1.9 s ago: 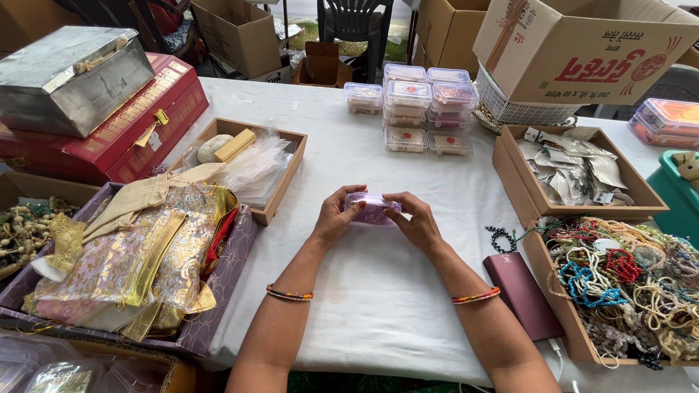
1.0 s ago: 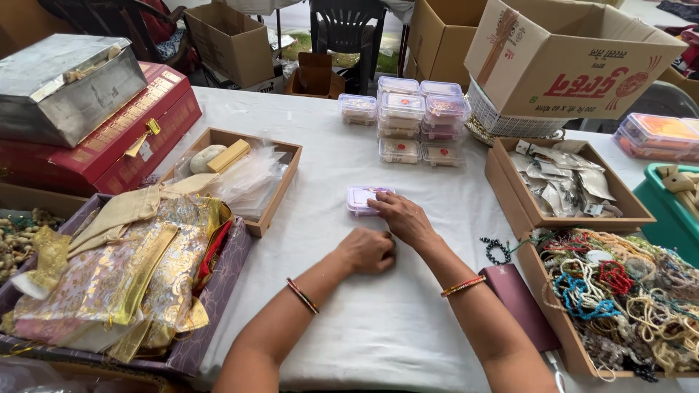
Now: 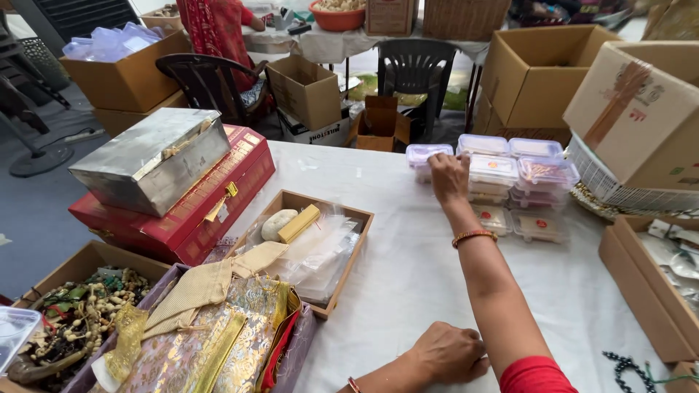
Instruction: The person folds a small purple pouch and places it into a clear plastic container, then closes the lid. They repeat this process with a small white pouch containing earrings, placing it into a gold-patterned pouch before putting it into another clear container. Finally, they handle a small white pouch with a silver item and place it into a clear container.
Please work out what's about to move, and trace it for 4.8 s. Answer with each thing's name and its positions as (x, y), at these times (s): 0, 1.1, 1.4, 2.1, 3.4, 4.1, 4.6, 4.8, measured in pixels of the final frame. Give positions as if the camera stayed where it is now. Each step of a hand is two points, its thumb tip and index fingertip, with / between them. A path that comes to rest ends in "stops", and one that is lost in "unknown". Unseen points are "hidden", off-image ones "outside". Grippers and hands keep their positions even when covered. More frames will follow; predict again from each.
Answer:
small clear box with purple lid: (429, 156) (506, 200) stops
clear packet of earrings on white card: hidden hidden hidden (599, 242) (472, 317) (480, 322) (475, 323) (484, 307)
left hand: (483, 359)/(471, 360) (499, 377)/(479, 371) (483, 354)/(462, 350) (483, 347)/(466, 337) (473, 307)/(475, 302) (467, 304)/(471, 292) (467, 308)/(474, 291) (472, 309)/(478, 294)
right hand: (436, 161)/(431, 161) (623, 205)/(651, 194) outside (629, 240)/(628, 238) (490, 309)/(486, 300) (499, 297)/(509, 297) (489, 312)/(484, 303) (497, 312)/(497, 307)

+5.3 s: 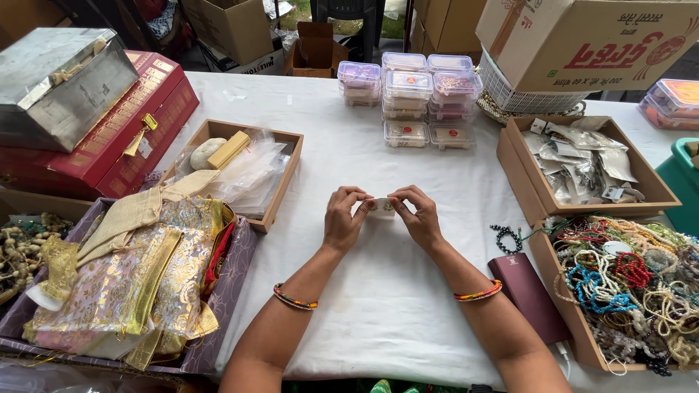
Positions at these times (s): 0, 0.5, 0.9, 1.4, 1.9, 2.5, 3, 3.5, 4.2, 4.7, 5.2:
clear packet of earrings on white card: (381, 207) (377, 216) (377, 212) (379, 219) (381, 214) (378, 210) (378, 215) (382, 218) (381, 220) (383, 239) (383, 236)
left hand: (373, 203)/(369, 200) (367, 194)/(369, 203) (363, 192)/(364, 205) (370, 197)/(365, 207) (372, 200)/(370, 192) (364, 196)/(369, 188) (368, 197)/(369, 199) (374, 206)/(376, 202) (373, 207)/(380, 208) (381, 219)/(387, 218) (385, 217)/(388, 215)
right hand: (390, 201)/(387, 199) (389, 202)/(387, 215) (390, 200)/(389, 213) (395, 194)/(390, 211) (392, 196)/(392, 189) (393, 199)/(389, 183) (392, 198)/(386, 203) (394, 197)/(389, 191) (403, 196)/(409, 191) (391, 205)/(385, 205) (394, 199)/(392, 206)

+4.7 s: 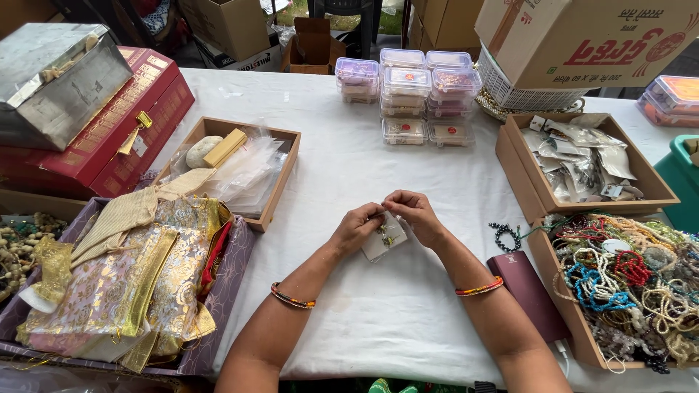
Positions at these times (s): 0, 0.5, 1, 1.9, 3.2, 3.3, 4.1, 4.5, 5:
clear packet of earrings on white card: (383, 236) (383, 232) (383, 232) (375, 233) (368, 208) (369, 205) (379, 210) (378, 202) (372, 202)
left hand: (381, 216)/(387, 215) (385, 214)/(388, 212) (383, 211)/(388, 210) (376, 209)/(382, 203) (355, 190)/(363, 193) (350, 188)/(359, 190) (370, 202)/(373, 196) (368, 206)/(372, 201) (361, 214)/(365, 212)
right hand: (391, 201)/(385, 201) (394, 195)/(392, 203) (395, 203)/(395, 202) (395, 200)/(394, 189) (384, 208)/(385, 195) (381, 210)/(382, 198) (388, 202)/(387, 203) (395, 198)/(391, 195) (384, 217)/(385, 213)

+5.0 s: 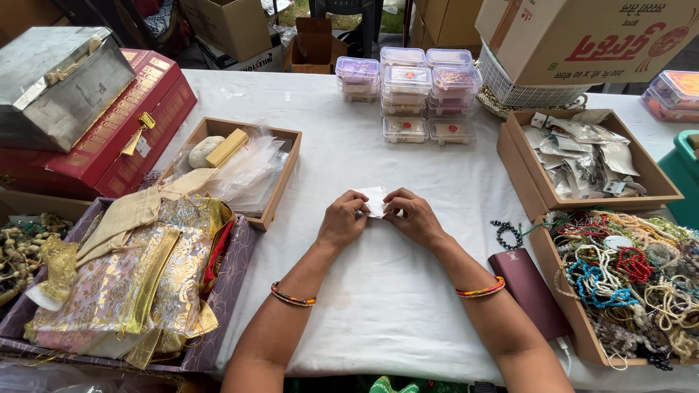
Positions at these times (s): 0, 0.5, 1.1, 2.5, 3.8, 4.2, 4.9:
left hand: (362, 214)/(366, 213) (375, 212)/(371, 211) (368, 201)/(359, 195) (344, 192)/(348, 180) (369, 206)/(369, 206) (368, 204)/(372, 202) (369, 207)/(373, 201)
right hand: (384, 217)/(385, 213) (388, 206)/(388, 204) (393, 204)/(386, 201) (388, 201)/(387, 202) (385, 209)/(390, 202) (381, 212)/(377, 202) (381, 205)/(379, 200)

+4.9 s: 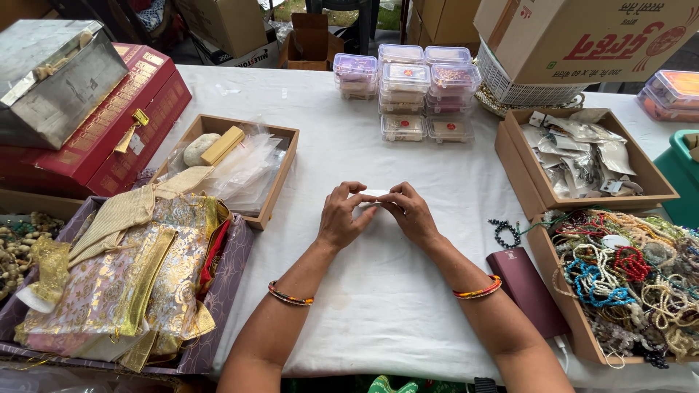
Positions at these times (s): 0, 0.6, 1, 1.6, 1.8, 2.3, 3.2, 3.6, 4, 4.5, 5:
clear packet of earrings on white card: (374, 195) (377, 200) (377, 204) (376, 214) (374, 218) (378, 220) (382, 214) (390, 215) (382, 218) stops
left hand: (369, 207)/(373, 201) (375, 204)/(370, 198) (372, 199)/(370, 197) (364, 191)/(367, 201) (365, 194)/(367, 204) (372, 200)/(371, 209) (379, 203)/(373, 205) (349, 191)/(331, 182) (92, 345)/(26, 356) (163, 247)/(116, 238) (167, 240)/(143, 238)
right hand: (381, 205)/(379, 200) (385, 200)/(381, 197) (387, 199)/(385, 199) (387, 195)/(391, 210) (388, 192)/(384, 197) (387, 196)/(384, 206) (386, 191)/(384, 204) (393, 192)/(393, 205) (388, 196)/(390, 207) stops

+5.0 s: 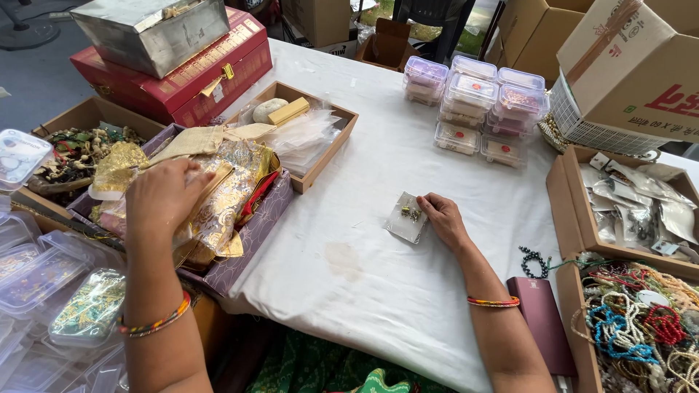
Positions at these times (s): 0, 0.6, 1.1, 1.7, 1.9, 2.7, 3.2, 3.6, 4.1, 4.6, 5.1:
clear packet of earrings on white card: (406, 217) (406, 217) (407, 217) (417, 200) (419, 201) (408, 205) (407, 203) (420, 196) (416, 195) (411, 202) (404, 207)
small gold patterned pouch: (116, 168) (116, 168) (123, 127) (389, 172) (384, 161) (395, 167) (394, 165) (388, 162) (390, 168) (390, 169) (373, 169)
left hand: (215, 177)/(197, 172) (231, 163)/(229, 143) (122, 134)/(108, 116) (392, 171)/(380, 151) (395, 174)/(377, 157) (389, 182)/(391, 180) (385, 182)/(397, 172) (388, 188)/(404, 176) (396, 198)/(411, 185) (399, 195)/(413, 184) (398, 184)/(405, 170)
right hand: (418, 197)/(416, 208) (418, 197)/(415, 207) (418, 197)/(416, 209) (435, 186)/(430, 193) (434, 185)/(430, 188) (423, 197)/(429, 182) (422, 202)/(427, 201) (431, 200)/(436, 202) (423, 198)/(431, 200) (414, 203)/(421, 202) (406, 207)/(411, 206)

